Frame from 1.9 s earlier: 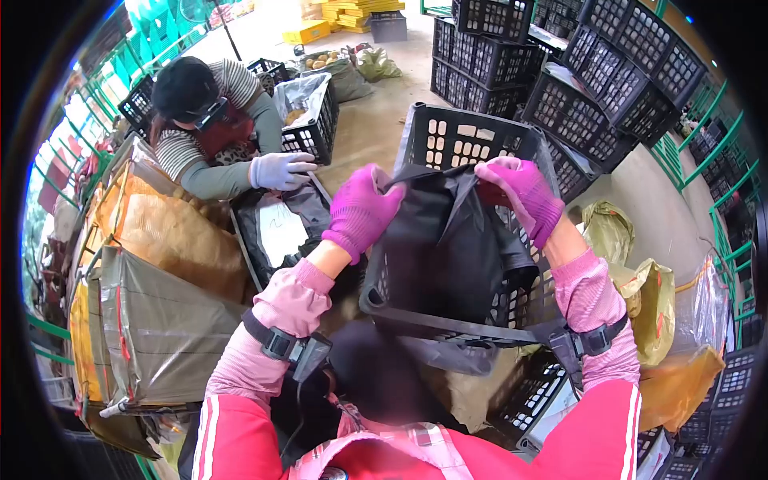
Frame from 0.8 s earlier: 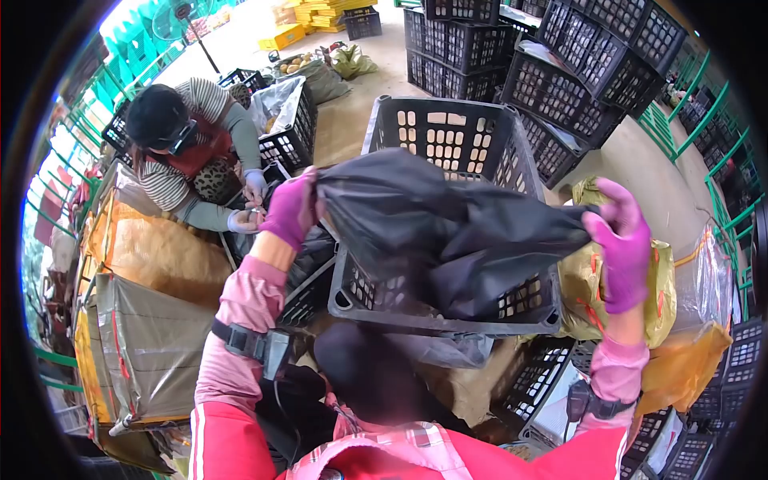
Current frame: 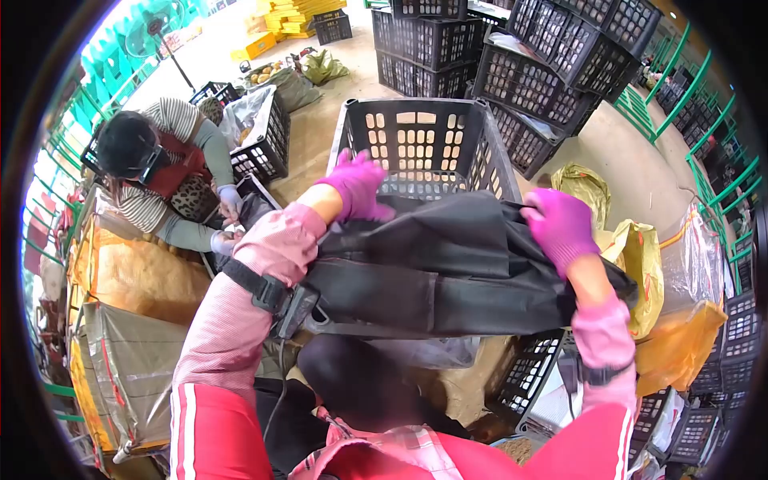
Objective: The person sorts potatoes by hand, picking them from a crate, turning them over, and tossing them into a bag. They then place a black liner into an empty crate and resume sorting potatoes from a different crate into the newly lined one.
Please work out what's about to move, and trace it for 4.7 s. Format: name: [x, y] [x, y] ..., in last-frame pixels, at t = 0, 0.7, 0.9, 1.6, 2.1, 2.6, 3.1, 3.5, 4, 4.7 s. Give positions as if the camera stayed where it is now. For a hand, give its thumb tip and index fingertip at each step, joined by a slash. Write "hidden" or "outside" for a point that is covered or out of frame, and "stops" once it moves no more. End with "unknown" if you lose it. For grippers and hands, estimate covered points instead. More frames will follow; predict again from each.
black fabric liner: [444, 266] [436, 240] [449, 226] [423, 218] [422, 223] [427, 238] [428, 235] [417, 249] [396, 245] [283, 208]
empty black plastic crate: [420, 198] [420, 198] [420, 198] [420, 198] [420, 198] [420, 198] [420, 198] [420, 198] [419, 226] [344, 174]
left hand: [384, 209]/[378, 175] [342, 151]/[335, 144] [338, 148]/[331, 145] [307, 123]/[314, 121] [341, 131]/[341, 124] [301, 206]/[300, 179] [314, 320]/[313, 307] [301, 368]/[300, 361] [327, 266]/[308, 247] [248, 305]/[225, 258]
right hand: [533, 212]/[537, 205] [546, 192]/[541, 181] [563, 151]/[556, 142] [516, 100]/[511, 94] [493, 116]/[494, 118] [524, 140]/[524, 127] [555, 318]/[557, 299] [510, 368]/[513, 359] [543, 291]/[551, 264] [468, 262]/[466, 202]

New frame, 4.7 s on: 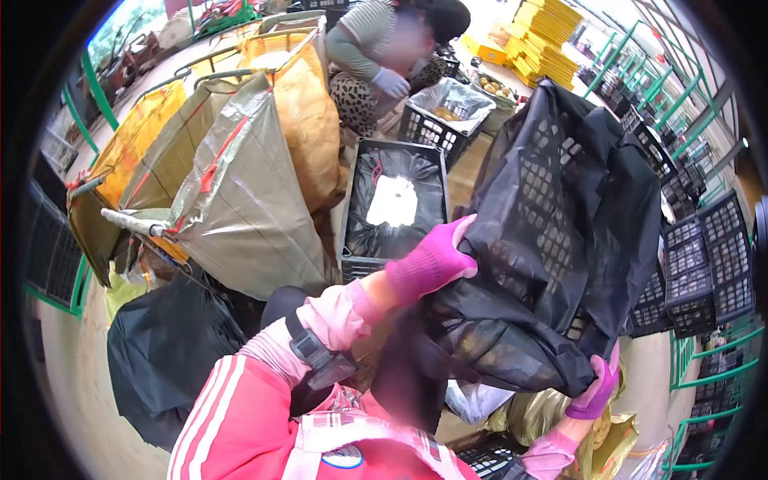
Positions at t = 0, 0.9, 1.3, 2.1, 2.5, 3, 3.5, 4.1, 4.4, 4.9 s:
black fabric liner: [554, 246] [401, 169] [402, 179] [409, 165] [411, 157] [490, 160] [547, 257] [545, 271] [542, 277] [541, 269]
empty black plastic crate: [552, 246] [418, 178] [423, 191] [414, 179] [415, 170] [500, 176] [538, 264] [532, 274] [530, 279] [531, 271]
left hand: [469, 267]/[472, 217] [353, 176]/[356, 166] [354, 177]/[357, 171] [369, 150]/[348, 119] [352, 178]/[343, 154] [402, 224]/[408, 166] [469, 274]/[484, 232] [486, 270]/[481, 229] stops
right hand: [599, 361]/[611, 332] [503, 197]/[496, 189] [507, 195]/[496, 199] [489, 201]/[496, 189] [484, 191]/[487, 187] [567, 289]/[576, 283] [562, 350]/[566, 344] [556, 348]/[560, 346] [552, 354]/[561, 353] [555, 348]/[559, 348]

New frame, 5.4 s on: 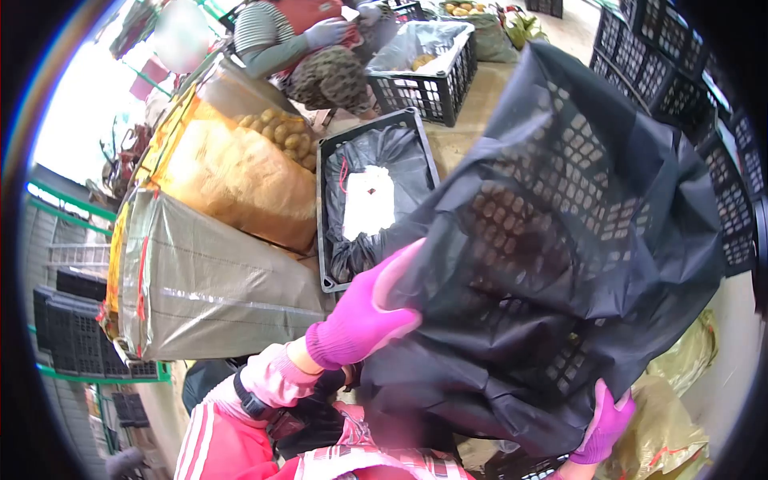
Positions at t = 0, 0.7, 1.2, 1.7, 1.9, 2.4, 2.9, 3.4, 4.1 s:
black fabric liner: [552, 258] [420, 193] [324, 150] [347, 156] [353, 171] [315, 182] [345, 162] [324, 172] [305, 195]
empty black plastic crate: [552, 252] [434, 202] [346, 151] [368, 163] [374, 178] [342, 184] [336, 174] stops
left hand: [417, 320]/[419, 244] [259, 307]/[255, 233] [248, 231]/[238, 204] [240, 219]/[248, 198] [247, 227]/[252, 205] [221, 229]/[238, 224] [222, 261]/[194, 230] [243, 284]/[223, 247] [233, 334]/[220, 294]
right hand: [601, 383]/[616, 373] [575, 316]/[612, 289] [440, 143]/[450, 132] [470, 121]/[468, 123] [466, 141]/[467, 139] [439, 173]/[438, 137] [329, 157]/[331, 137] [318, 191]/[334, 187] [291, 239]/[304, 238]

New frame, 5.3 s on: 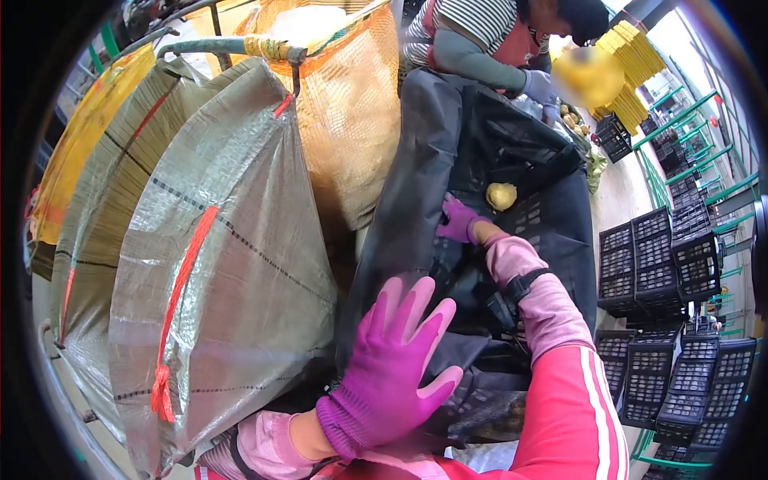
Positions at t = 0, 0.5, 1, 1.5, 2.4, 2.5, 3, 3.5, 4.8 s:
black fabric liner: [480, 234] [486, 245] [489, 241] [491, 275] stops
white-lined crate of potatoes: [486, 458] [486, 458] [486, 458] [486, 458] [515, 443] [514, 444] [518, 473] [502, 471] outside
round yellow potato: hidden hidden hidden hidden [490, 440] [490, 440] [490, 440] [490, 440] [520, 468]
left hand: [449, 374]/[448, 301] [447, 382]/[435, 302] [445, 381]/[428, 298] [434, 355]/[407, 280] outside outside outside outside outside/[533, 474]
right hand: [431, 230]/[441, 203] [487, 323]/[494, 321] [475, 326]/[477, 320] [612, 296]/[607, 261] [442, 475]/[445, 466] [444, 474]/[446, 466] outside outside outside/[547, 478]

